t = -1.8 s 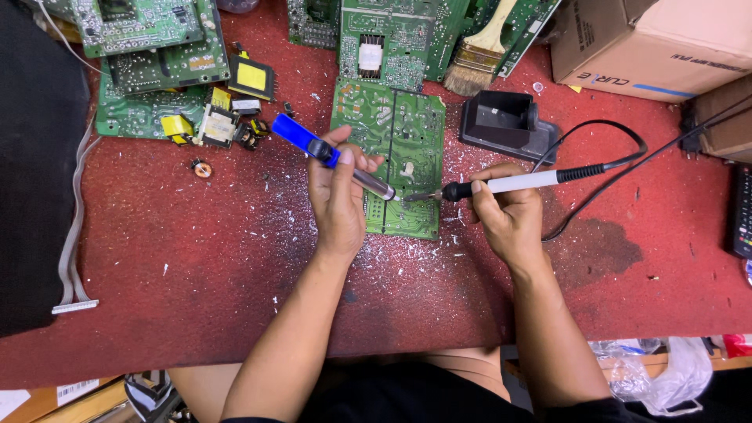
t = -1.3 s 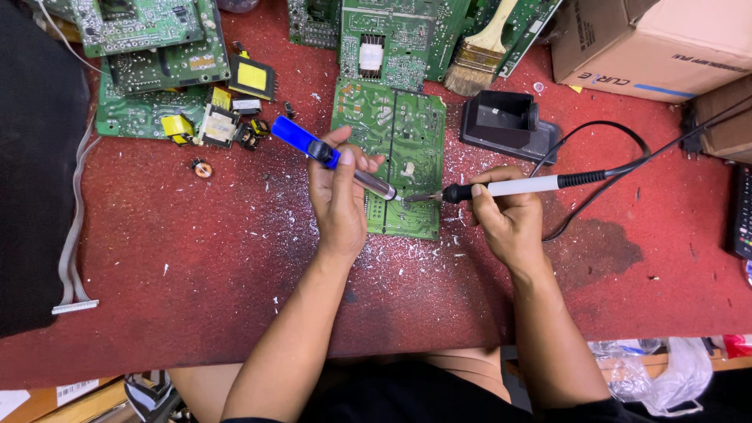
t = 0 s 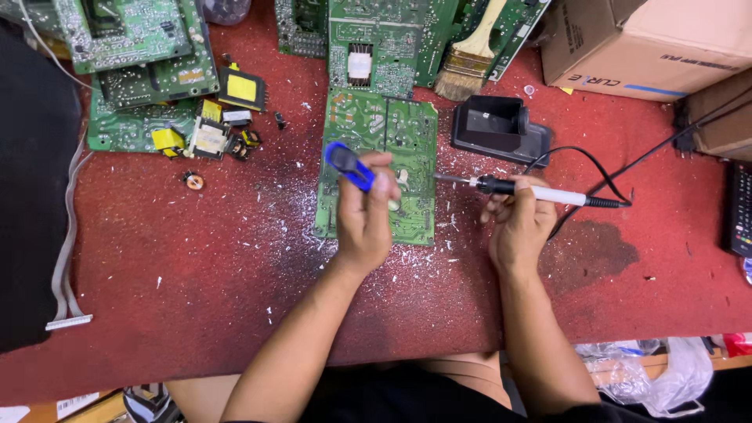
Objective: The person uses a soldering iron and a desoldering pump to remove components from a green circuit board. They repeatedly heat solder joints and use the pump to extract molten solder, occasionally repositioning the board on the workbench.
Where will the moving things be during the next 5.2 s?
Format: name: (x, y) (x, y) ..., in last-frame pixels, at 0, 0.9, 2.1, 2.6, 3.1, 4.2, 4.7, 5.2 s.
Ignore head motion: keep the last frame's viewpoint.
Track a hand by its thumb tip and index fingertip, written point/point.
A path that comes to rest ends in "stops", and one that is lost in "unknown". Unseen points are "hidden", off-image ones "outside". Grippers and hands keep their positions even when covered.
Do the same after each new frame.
blue and silver desoldering pump: (362, 176) (295, 192) (285, 173) (309, 142) (382, 123) (282, 135) (287, 153) (291, 156)
white and black soldering iron: (525, 190) (504, 190) (502, 185) (538, 176) (561, 173) (527, 176) (482, 198) (499, 190)
left hand: (381, 179)/(390, 160) (276, 172)/(269, 133) (311, 159)/(305, 143) (329, 161)/(318, 167) (420, 131)/(406, 127) (305, 106)/(303, 114) (244, 134)/(269, 111) (253, 139)/(271, 110)
right hand: (524, 181)/(513, 178) (499, 181)/(488, 182) (497, 178)/(485, 174) (541, 170)/(523, 161) (573, 167)/(553, 158) (532, 168)/(511, 166) (483, 192)/(467, 177) (501, 178)/(483, 182)

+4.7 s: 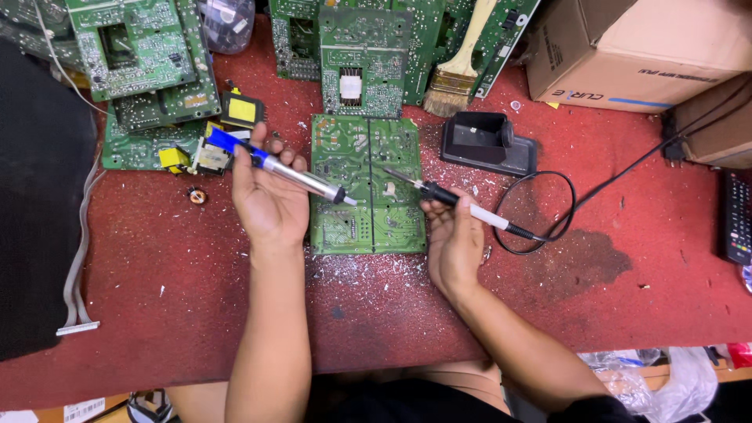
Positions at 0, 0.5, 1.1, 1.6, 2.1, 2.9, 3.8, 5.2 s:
blue and silver desoldering pump: (280, 167) (283, 170) (313, 174) (314, 172) (314, 173) (318, 173) (316, 173) (307, 209)
white and black soldering iron: (466, 207) (483, 199) (474, 206) (476, 207) (474, 210) (471, 212) (464, 218) (502, 198)
left hand: (239, 150)/(262, 129) (246, 154)/(265, 128) (319, 163)/(311, 135) (321, 165)/(315, 137) (323, 164)/(317, 137) (328, 166)/(324, 140) (328, 168)/(321, 141) (300, 209)/(324, 189)
right hand: (467, 201)/(452, 188) (484, 188)/(468, 192) (469, 195)/(456, 199) (470, 197)/(456, 200) (463, 203)/(455, 205) (451, 206)/(448, 203) (440, 215)/(437, 211) (491, 189)/(476, 193)

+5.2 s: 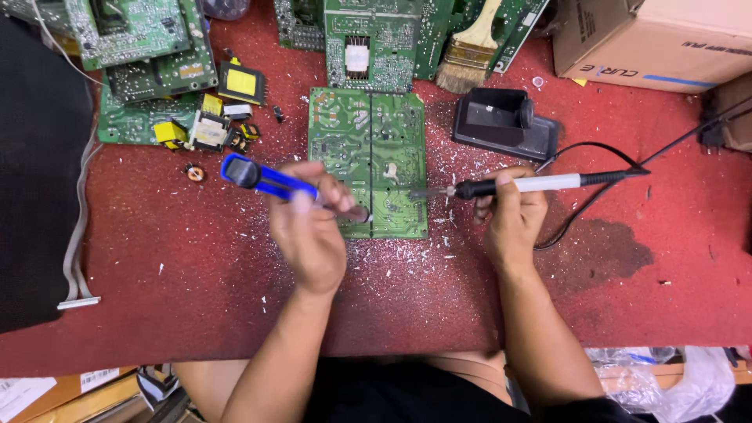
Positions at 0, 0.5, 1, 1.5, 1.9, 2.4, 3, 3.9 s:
blue and silver desoldering pump: (303, 193) (314, 186) (304, 172) (299, 167) (297, 176) (296, 176) (296, 179) (279, 172)
white and black soldering iron: (517, 184) (498, 189) (491, 190) (475, 195) (430, 214) (430, 207) (429, 206) (492, 188)
left hand: (295, 193)/(322, 171) (292, 165)/(294, 131) (267, 154)/(281, 128) (281, 154)/(278, 131) (275, 165)/(271, 134) (283, 169)/(271, 133) (298, 178)/(279, 140) (282, 171)/(263, 134)
right hand: (506, 174)/(489, 178) (484, 180)/(471, 183) (476, 180)/(464, 183) (461, 192)/(457, 164) (393, 224)/(413, 189) (390, 225)/(412, 182) (387, 223)/(414, 179) (474, 182)/(487, 160)

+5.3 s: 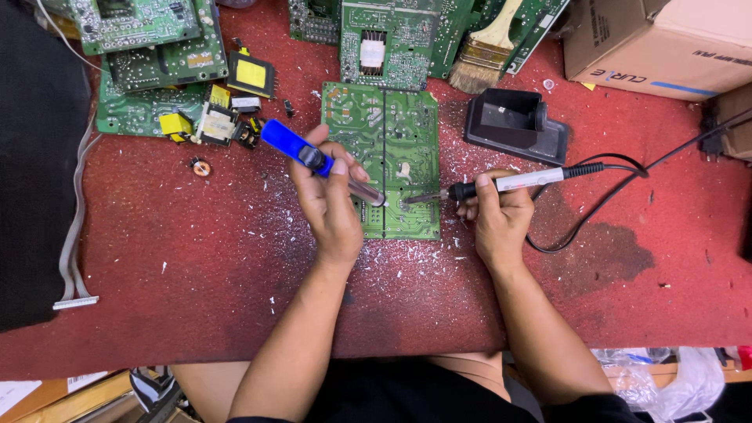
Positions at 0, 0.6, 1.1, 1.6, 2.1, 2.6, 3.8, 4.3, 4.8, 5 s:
blue and silver desoldering pump: (328, 167) (334, 165) (333, 161) (333, 164) (334, 165) (339, 166) (317, 181) (304, 175) (311, 162) (321, 159)
white and black soldering iron: (505, 183) (508, 200) (505, 205) (504, 209) (502, 214) (504, 213) (518, 189) (509, 190) (509, 195) (509, 205)
left hand: (342, 164)/(325, 134) (347, 161)/(332, 131) (343, 159)/(329, 123) (344, 165)/(329, 126) (345, 167)/(332, 129) (350, 168)/(338, 130) (269, 149)/(338, 130) (268, 151)/(287, 120) (323, 155)/(302, 126) (340, 155)/(319, 125)
right hand: (483, 179)/(479, 180) (473, 191)/(476, 191) (473, 196)/(470, 193) (474, 201)/(469, 196) (470, 205)/(467, 201) (473, 203)/(470, 200) (495, 182)/(485, 185) (487, 183)/(479, 186) (477, 188)/(477, 189) (470, 195)/(473, 193)

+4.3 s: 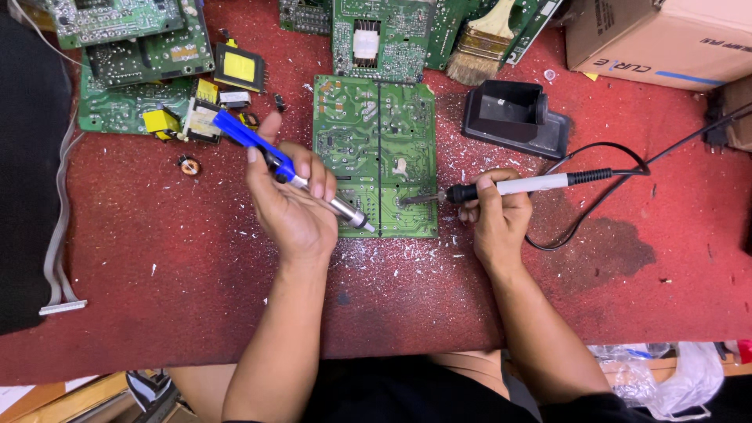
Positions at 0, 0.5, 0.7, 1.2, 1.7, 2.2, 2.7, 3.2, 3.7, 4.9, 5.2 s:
blue and silver desoldering pump: (294, 175) (301, 161) (311, 158) (323, 158) (322, 159) (328, 162) (361, 175) (314, 170) (318, 187) (305, 166) (307, 157)
white and black soldering iron: (508, 187) (507, 192) (507, 203) (500, 210) (500, 211) (501, 211) (531, 189) (516, 182) (510, 182) (506, 184) (509, 196)
left hand: (254, 151)/(274, 117) (313, 154)/(291, 123) (331, 154)/(309, 123) (341, 156)/(328, 124) (332, 158)/(324, 125) (336, 165)/(328, 124) (378, 183)/(376, 142) (264, 159)/(329, 156) (249, 163)/(330, 207) (289, 153)/(300, 127) (330, 157)/(308, 124)
right hand: (484, 180)/(476, 182) (474, 185)/(474, 186) (467, 192)/(470, 190) (464, 202)/(462, 198) (464, 201)/(459, 197) (465, 202)/(458, 197) (509, 177)/(498, 179) (496, 175)/(482, 181) (490, 173)/(477, 180) (483, 178)/(472, 180) (471, 190)/(469, 188)

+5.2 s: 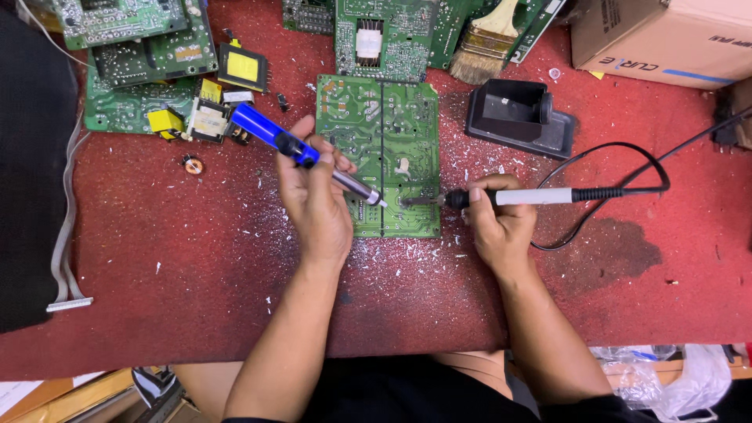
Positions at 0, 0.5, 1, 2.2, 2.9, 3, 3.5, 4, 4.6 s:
blue and silver desoldering pump: (309, 156) (325, 154) (331, 155) (331, 158) (330, 156) (330, 156) (331, 157) stops
white and black soldering iron: (512, 196) (504, 213) (498, 220) (504, 213) (511, 191) (511, 191) (509, 200) (505, 216) (506, 216)
left hand: (332, 157)/(310, 124) (341, 153)/(323, 121) (348, 155)/(345, 128) (336, 165)/(348, 148) (333, 163)/(344, 140) (333, 163)/(344, 142) (338, 165)/(344, 140) (354, 166)/(331, 126) (362, 169)/(327, 124)
right hand: (474, 190)/(472, 188) (461, 204)/(460, 198) (451, 216)/(453, 203) (467, 208)/(452, 201) (478, 187)/(467, 183) (478, 187)/(467, 182) (473, 196)/(465, 191) (467, 208)/(459, 198) (467, 209)/(459, 199)

